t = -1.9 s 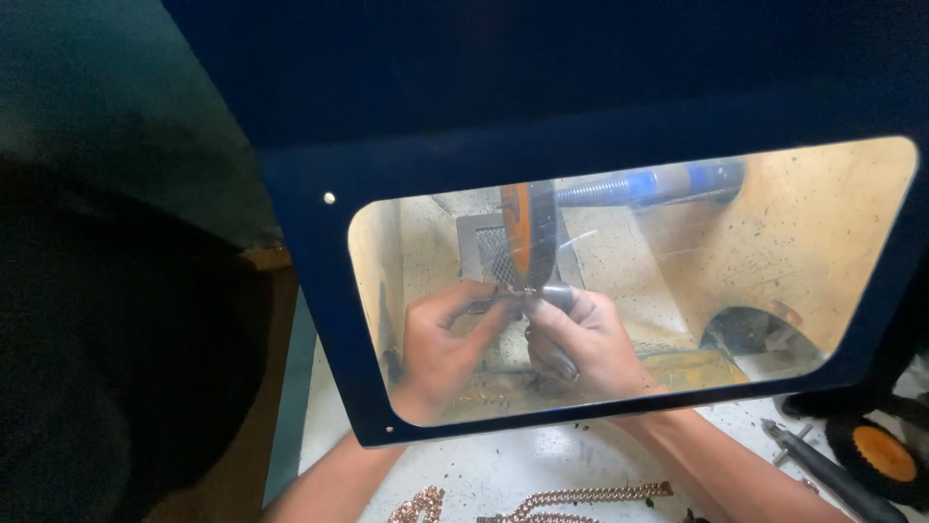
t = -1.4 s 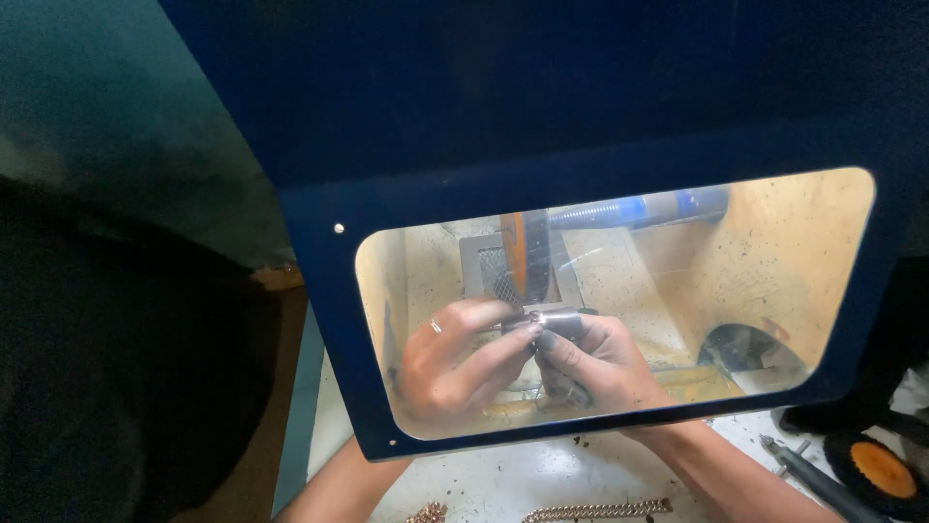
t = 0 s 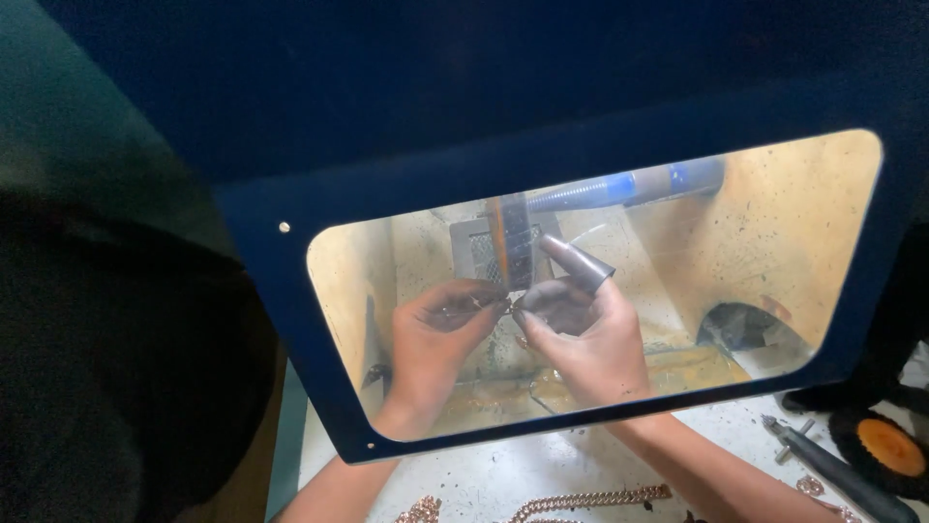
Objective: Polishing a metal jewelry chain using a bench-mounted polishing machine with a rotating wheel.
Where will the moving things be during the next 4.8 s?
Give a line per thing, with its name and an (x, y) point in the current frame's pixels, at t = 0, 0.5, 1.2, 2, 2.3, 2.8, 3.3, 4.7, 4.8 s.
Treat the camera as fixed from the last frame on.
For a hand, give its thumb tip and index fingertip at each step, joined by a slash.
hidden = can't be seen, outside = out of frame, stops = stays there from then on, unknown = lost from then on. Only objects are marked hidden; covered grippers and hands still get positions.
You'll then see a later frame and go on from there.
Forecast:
left hand: (512, 303)/(500, 281) (523, 291)/(501, 283) (515, 308)/(496, 298) (509, 314)/(508, 300) (510, 316)/(507, 293) (518, 287)/(506, 287) (506, 290)/(493, 282) stops
right hand: (521, 322)/(547, 238) (522, 305)/(556, 233) (518, 318)/(557, 247) (521, 322)/(554, 257) (522, 321)/(558, 245) (496, 292)/(547, 265) (516, 304)/(555, 242) (520, 311)/(522, 330) (518, 309)/(532, 330)

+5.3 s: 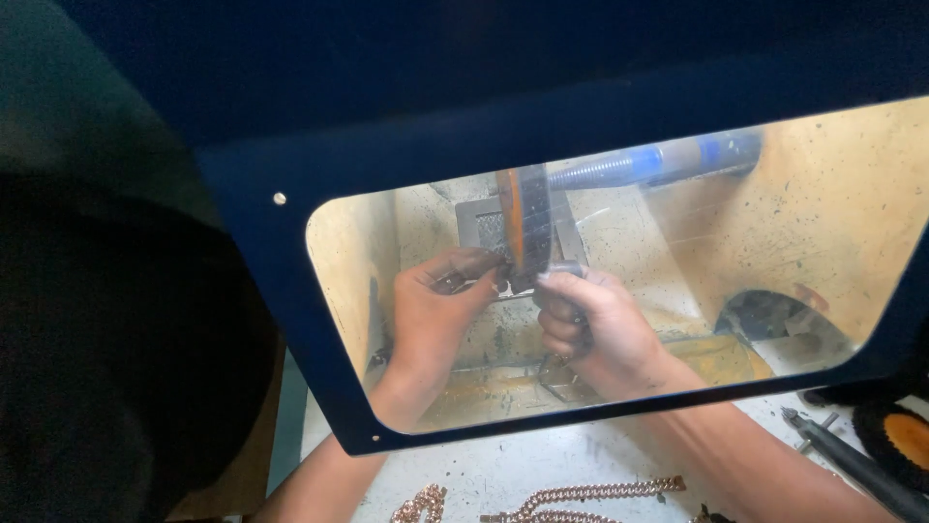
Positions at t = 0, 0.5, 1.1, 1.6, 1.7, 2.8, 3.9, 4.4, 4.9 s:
rose-gold link chain with clasp: (520, 279) (519, 283) (517, 282) (535, 303) (539, 307) (523, 282) (532, 312) (530, 288) (528, 288)
left hand: (508, 277)/(497, 254) (521, 276)/(508, 263) (511, 271)/(504, 260) (513, 316)/(512, 308) (524, 327)/(512, 305) (517, 273)/(506, 261) (514, 303)/(519, 291) (516, 293)/(538, 278) (540, 292)/(541, 263)
right hand: (537, 275)/(561, 298) (542, 277)/(570, 297) (536, 276)/(567, 299) (561, 317)/(536, 312) (559, 318)/(541, 320) (533, 280)/(561, 303) (537, 331)/(525, 324) (536, 300)/(526, 315) (532, 276)/(534, 295)

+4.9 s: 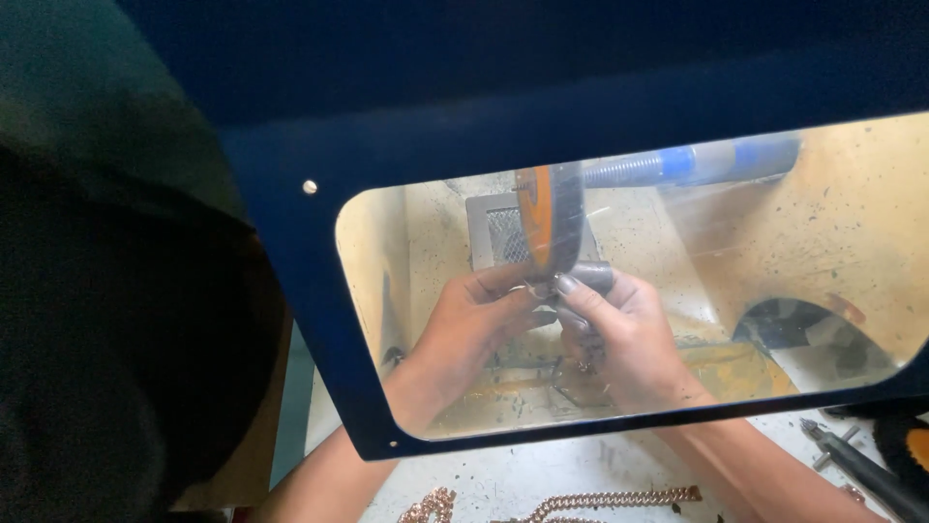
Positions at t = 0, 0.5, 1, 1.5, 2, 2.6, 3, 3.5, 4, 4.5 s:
left hand: (563, 291)/(562, 261) (560, 295)/(560, 266) (555, 288)/(555, 263) (550, 291)/(550, 261) (537, 311)/(543, 275) (535, 324)/(547, 293) (549, 297)/(548, 269) (542, 324)/(540, 282) (543, 316)/(535, 274) (540, 291)/(528, 263)
right hand: (553, 275)/(554, 294) (554, 275)/(546, 291) (550, 281)/(543, 294) (541, 278)/(541, 297) (542, 303)/(537, 321) (555, 317)/(537, 319) (540, 277)/(543, 302) (550, 301)/(547, 336) (541, 304)/(530, 318) (530, 273)/(537, 307)

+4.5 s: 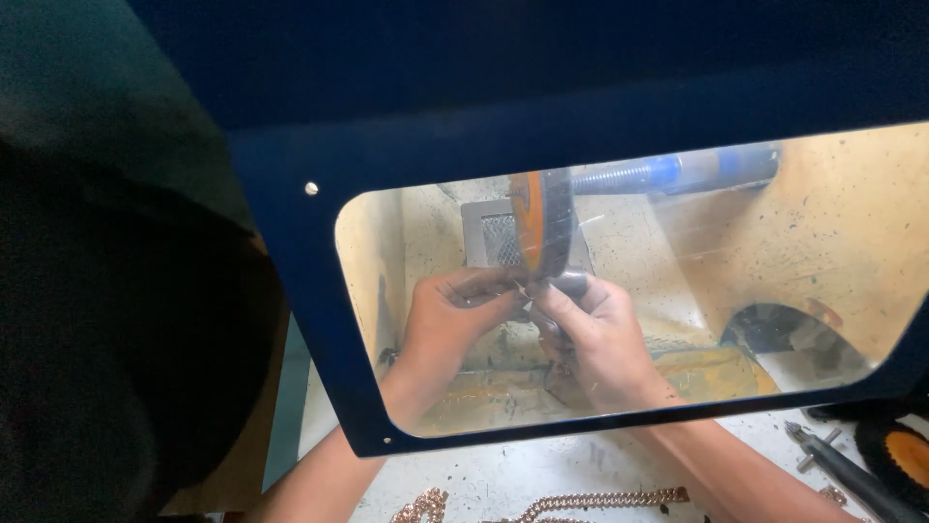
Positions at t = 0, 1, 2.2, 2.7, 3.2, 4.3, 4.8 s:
left hand: (534, 294)/(522, 266) (539, 305)/(529, 275) (552, 299)/(535, 279) (555, 302)/(540, 279) (525, 305)/(526, 282) (539, 312)/(537, 293) (528, 301)/(526, 285)
right hand: (524, 276)/(531, 310) (534, 291)/(531, 316) (539, 290)/(526, 301) (550, 289)/(545, 294) (538, 297)/(553, 317) (547, 306)/(536, 298) (540, 298)/(543, 319)

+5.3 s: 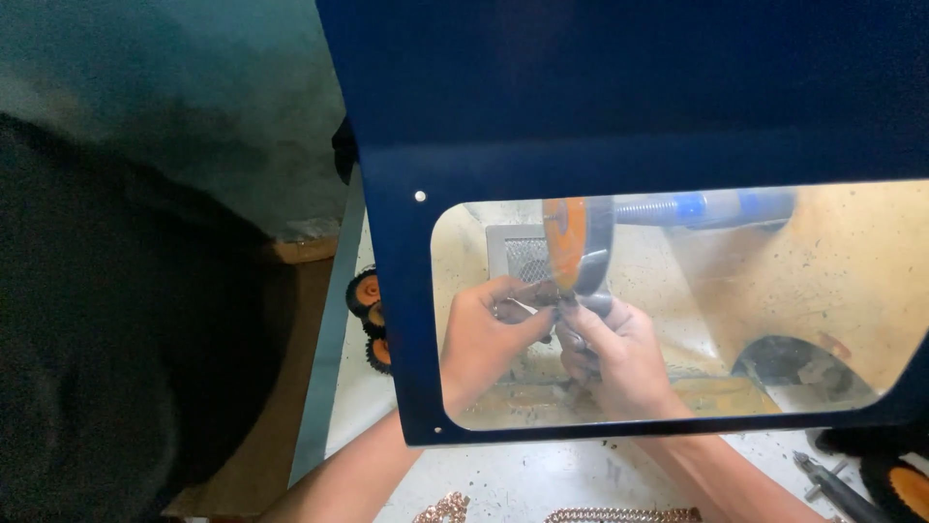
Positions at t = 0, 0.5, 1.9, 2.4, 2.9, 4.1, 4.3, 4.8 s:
rose-gold link chain with clasp: (560, 305) (567, 313) (569, 323) (558, 336) (556, 319) (563, 309) stops
left hand: (567, 303)/(554, 289) (572, 331)/(554, 305) (566, 365)/(562, 305) (556, 326)/(562, 319) (551, 321)/(552, 309) (551, 313)/(556, 301) (551, 311)/(550, 293) (554, 306)/(551, 288)
right hand: (562, 297)/(568, 327) (558, 315)/(567, 345) (573, 344)/(553, 339) (567, 342)/(555, 357) (580, 319)/(563, 333) (583, 314)/(579, 295) (573, 315)/(561, 309) (575, 310)/(567, 319)

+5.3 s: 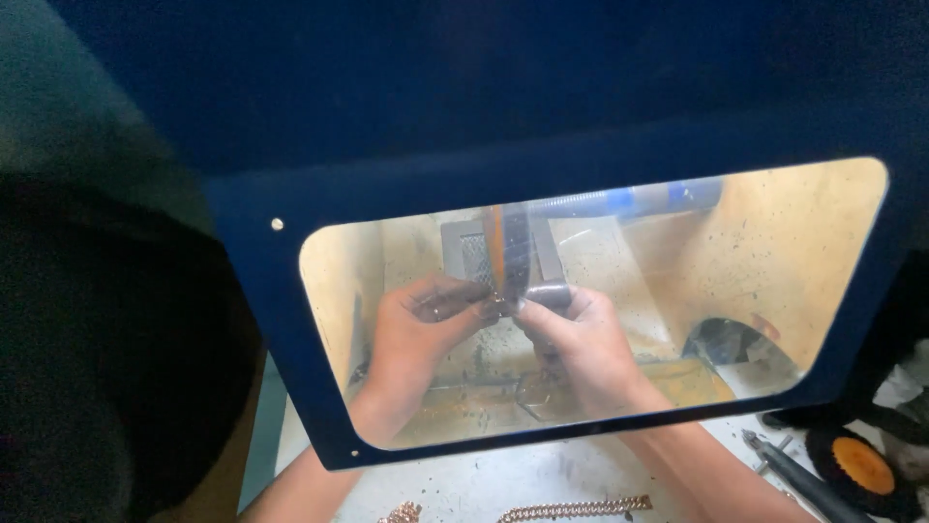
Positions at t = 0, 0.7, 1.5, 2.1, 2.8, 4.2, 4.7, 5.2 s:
rose-gold link chain with clasp: (501, 302) (475, 309) (468, 308) (477, 306) (496, 312) (507, 319) (506, 313) (501, 303)
green polishing compound block: hidden (530, 312) (494, 329) (540, 321) hidden hidden hidden hidden
left hand: (499, 302)/(482, 282) (474, 302)/(467, 278) (456, 294)/(453, 271) (467, 306)/(464, 279) (491, 307)/(486, 294) (508, 325)/(502, 306) (504, 316)/(495, 309) (500, 296)/(478, 273)
right hand: (503, 302)/(520, 323) (543, 337)/(539, 315) (493, 327)/(515, 283) (542, 332)/(552, 298) (501, 325)/(539, 259) (517, 333)/(559, 260) (516, 328)/(558, 260) (506, 319)/(545, 255)

